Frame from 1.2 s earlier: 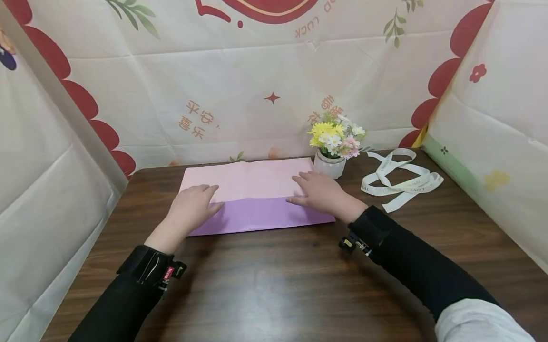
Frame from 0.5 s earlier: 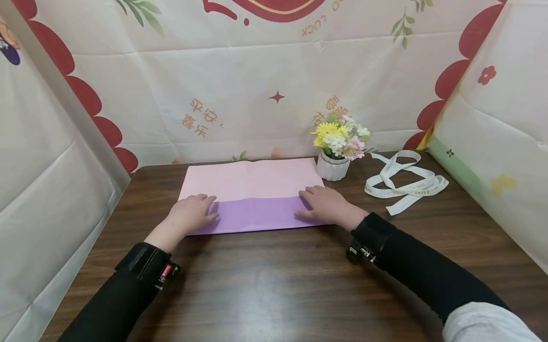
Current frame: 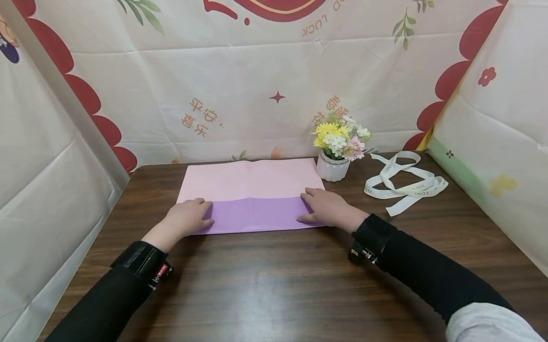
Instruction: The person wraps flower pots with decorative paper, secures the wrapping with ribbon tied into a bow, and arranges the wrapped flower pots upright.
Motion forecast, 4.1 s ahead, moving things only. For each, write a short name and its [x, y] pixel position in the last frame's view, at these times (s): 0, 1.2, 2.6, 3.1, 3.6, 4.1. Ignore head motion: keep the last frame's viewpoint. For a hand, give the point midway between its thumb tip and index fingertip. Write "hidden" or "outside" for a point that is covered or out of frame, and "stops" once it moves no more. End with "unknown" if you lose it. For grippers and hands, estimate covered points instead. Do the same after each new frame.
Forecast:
left hand: [220, 213] [216, 214] [203, 200] [207, 209] [207, 219] [210, 230]
right hand: [308, 207] [309, 209] [316, 198] [321, 199] [324, 211] [322, 222]

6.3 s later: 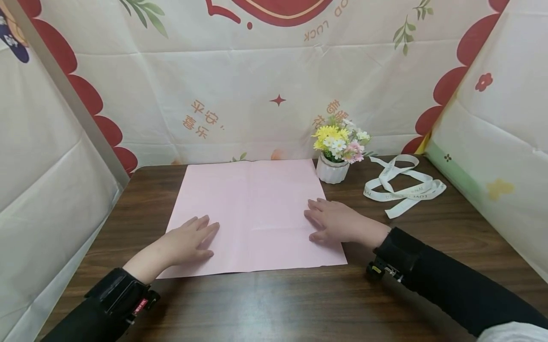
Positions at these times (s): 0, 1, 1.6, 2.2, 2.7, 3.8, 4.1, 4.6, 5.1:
white pot of flowers: [337, 152] [337, 152] [337, 152] [337, 152] [336, 152] [339, 151] [340, 151] [330, 155] [321, 161]
left hand: [224, 239] [241, 240] [259, 238] [263, 243] [262, 244] [262, 246] [262, 247] [274, 233] [291, 209]
right hand: [316, 225] [346, 194] [349, 180] [350, 168] [346, 160] [344, 156] [346, 155] [336, 157] [326, 165]

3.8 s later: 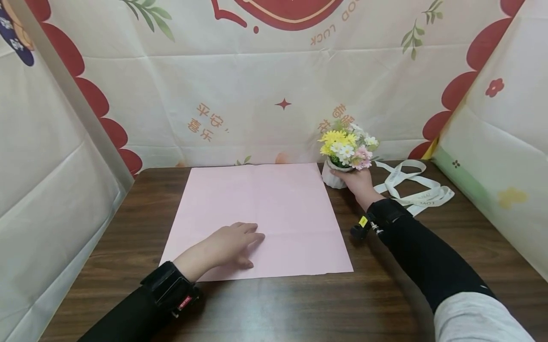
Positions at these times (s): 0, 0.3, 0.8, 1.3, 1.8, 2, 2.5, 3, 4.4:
white pot of flowers: [344, 156] [346, 156] [335, 159] [326, 166] [321, 168] [317, 169] [314, 169] [312, 168] [312, 180]
left hand: [266, 251] [266, 252] [277, 238] [295, 214] [300, 193] [304, 190] [307, 186] [309, 189] [301, 192]
right hand: [350, 160] [351, 159] [341, 162] [331, 170] [326, 173] [322, 174] [314, 176] [316, 180] [315, 195]

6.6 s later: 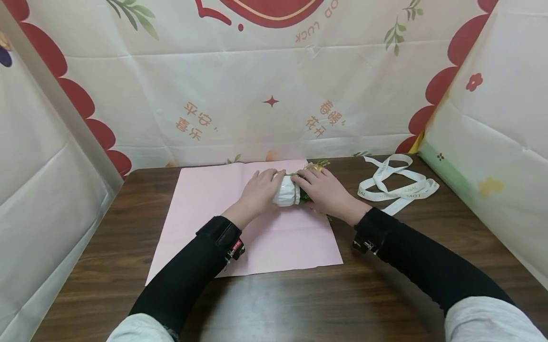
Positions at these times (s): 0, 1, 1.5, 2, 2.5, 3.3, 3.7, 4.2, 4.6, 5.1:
left hand: [290, 188] [287, 190] [287, 190] [275, 188] [254, 190] [215, 197] [199, 203] [187, 203] [184, 211] [184, 214]
right hand: [307, 192] [306, 195] [304, 195] [296, 196] [285, 192] [279, 191] stops

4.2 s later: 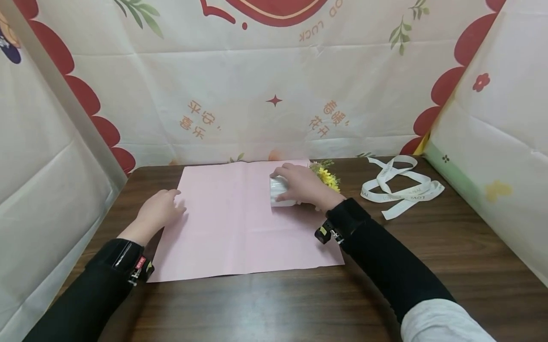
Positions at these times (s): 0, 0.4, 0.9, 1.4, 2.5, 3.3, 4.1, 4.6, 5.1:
pink and purple wrapping paper: [247, 215] [247, 215] [246, 216] [246, 216] [246, 216] [246, 216] [255, 215] [266, 216] [269, 213]
left hand: [190, 201] [186, 209] [186, 212] [185, 211] [186, 213] [177, 213] [219, 190] [255, 191] [278, 193]
right hand: [282, 190] [282, 189] [283, 190] [282, 190] [282, 191] [282, 192] [282, 191] [281, 177] [280, 164]

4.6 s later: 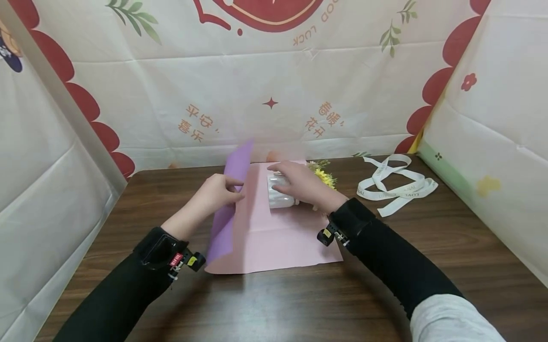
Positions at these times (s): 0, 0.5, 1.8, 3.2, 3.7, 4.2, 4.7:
pink and purple wrapping paper: [264, 215] [267, 212] [279, 208] stops
white pot of flowers: [301, 187] [306, 191] [306, 191] [306, 191] [306, 191] [306, 191] [309, 199]
left hand: [253, 191] [275, 193] [295, 190] unknown
right hand: [278, 177] [277, 165] [305, 166] [303, 168] [301, 161] [288, 178] [290, 185]

